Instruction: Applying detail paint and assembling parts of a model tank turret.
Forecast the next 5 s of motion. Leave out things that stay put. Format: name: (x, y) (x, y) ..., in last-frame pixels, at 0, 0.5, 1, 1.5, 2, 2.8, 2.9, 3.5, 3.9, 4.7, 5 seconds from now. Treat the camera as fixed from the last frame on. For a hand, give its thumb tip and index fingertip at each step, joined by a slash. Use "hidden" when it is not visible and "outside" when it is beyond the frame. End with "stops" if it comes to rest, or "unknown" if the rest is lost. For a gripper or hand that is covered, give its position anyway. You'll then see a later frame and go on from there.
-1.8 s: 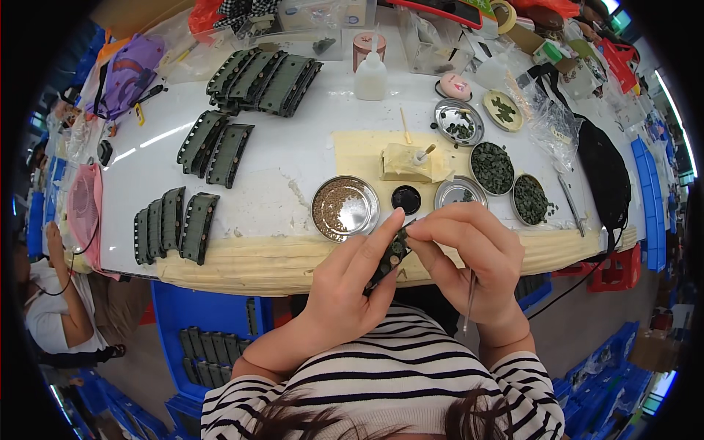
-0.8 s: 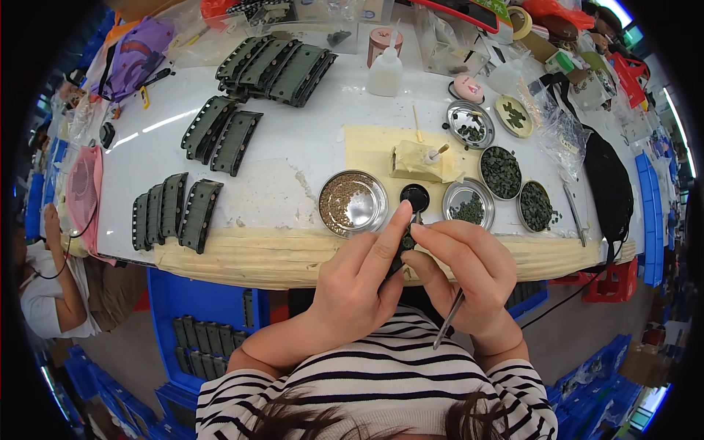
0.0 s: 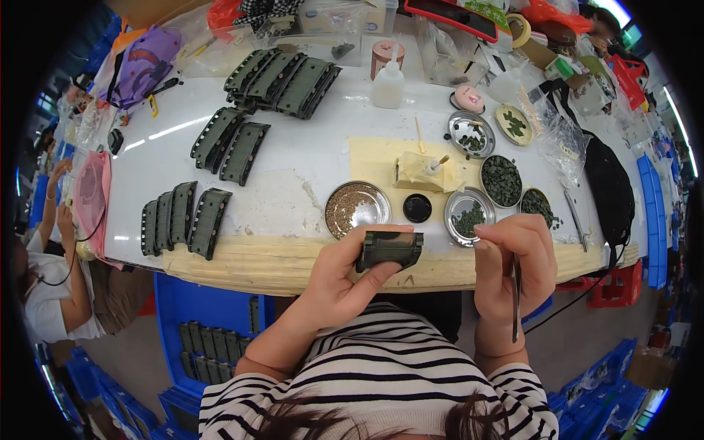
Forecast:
green model tank hull with camouflage end: (389, 251) (368, 247) (371, 261) (376, 263) (377, 263) (360, 250) (359, 250) (367, 253) (367, 252) (374, 270) (382, 273)
metal tweezers: (516, 297) (483, 192) (536, 239) (501, 230) (499, 230) (516, 236) (519, 258) (488, 246) (490, 242) (480, 206) (471, 278)
thin needle applicator with wooden handle: (442, 161) (442, 161) (468, 175) (422, 208) (421, 207) (468, 172) (451, 208) (424, 219) (423, 218) (431, 158) (431, 158)
left hand: (391, 265)/(398, 229) (368, 256)/(388, 227) (348, 222)/(396, 230) (356, 224)/(406, 234) (356, 224)/(406, 234) (376, 263)/(370, 223) (383, 262)/(373, 223) (389, 265)/(379, 225) (388, 265)/(377, 222) (331, 233)/(398, 240) (344, 243)/(402, 248)
right hand: (468, 240)/(480, 227) (459, 170)/(457, 155) (484, 176)/(488, 165) (447, 202)/(435, 190) (451, 191)/(434, 194) (478, 173)/(482, 171) (464, 200)/(468, 190) (433, 207)/(427, 201) (436, 204)/(427, 199) (454, 166)/(459, 142) (417, 255)/(409, 228)

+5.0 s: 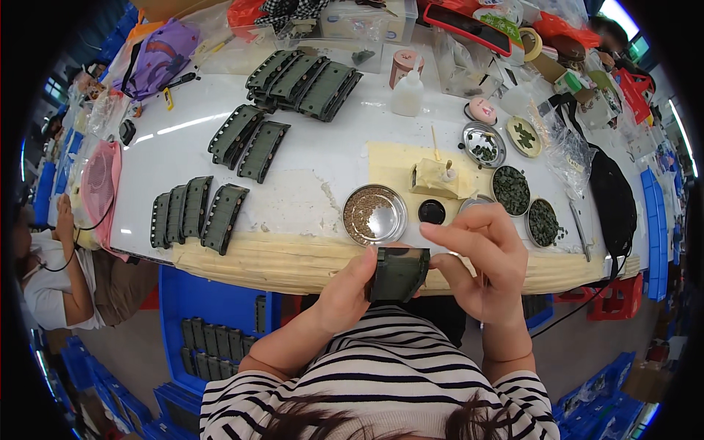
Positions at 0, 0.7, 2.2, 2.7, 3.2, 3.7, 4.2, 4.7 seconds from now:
green model tank hull with camouflage end: (398, 274) (401, 276) (336, 257) (255, 228) (224, 207) (231, 212) stops
metal tweezers: (484, 279) (520, 281) (510, 263) (500, 265) (498, 266) (480, 259) (464, 286) (512, 233)
green model tank hull: (263, 151) (263, 151) (263, 151) (263, 151) (263, 151) (272, 157) (387, 266) (371, 246)
green model tank hull: (223, 218) (223, 218) (223, 218) (223, 218) (204, 198) (213, 205) stops
left hand: (362, 243)/(416, 251) (360, 239)/(422, 249) (366, 291)/(343, 230) (270, 241)/(244, 215) (237, 202)/(210, 187) (273, 181)/(254, 174) (369, 317)/(355, 203) (355, 236)/(376, 211)
right hand: (434, 256)/(429, 230) (581, 317)/(503, 266) (501, 280)/(478, 242) (479, 275)/(465, 247) (470, 276)/(462, 251) (448, 275)/(444, 261) (394, 314)/(444, 290) (499, 226)/(500, 205)

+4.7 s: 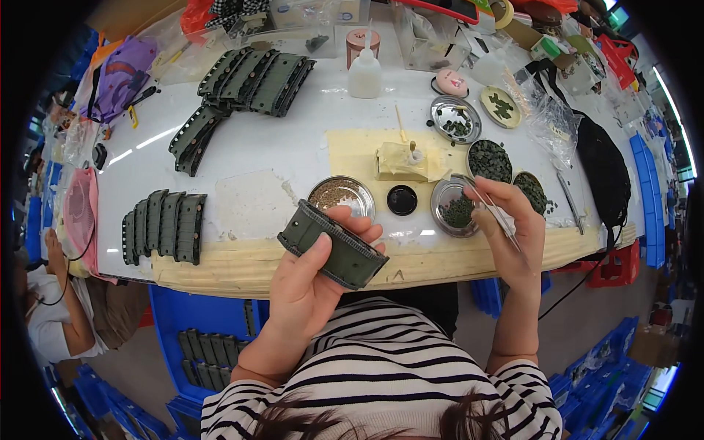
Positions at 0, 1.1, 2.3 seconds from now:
metal tweezers: (494, 214) (488, 272) (482, 253)
green model tank hull: (333, 245) (386, 265) (383, 267)
left hand: (317, 236)/(341, 205) (367, 235)/(395, 252) (361, 228)/(384, 259)
right hand: (478, 207)/(478, 184) (411, 282)/(406, 254) (419, 263)/(401, 254)

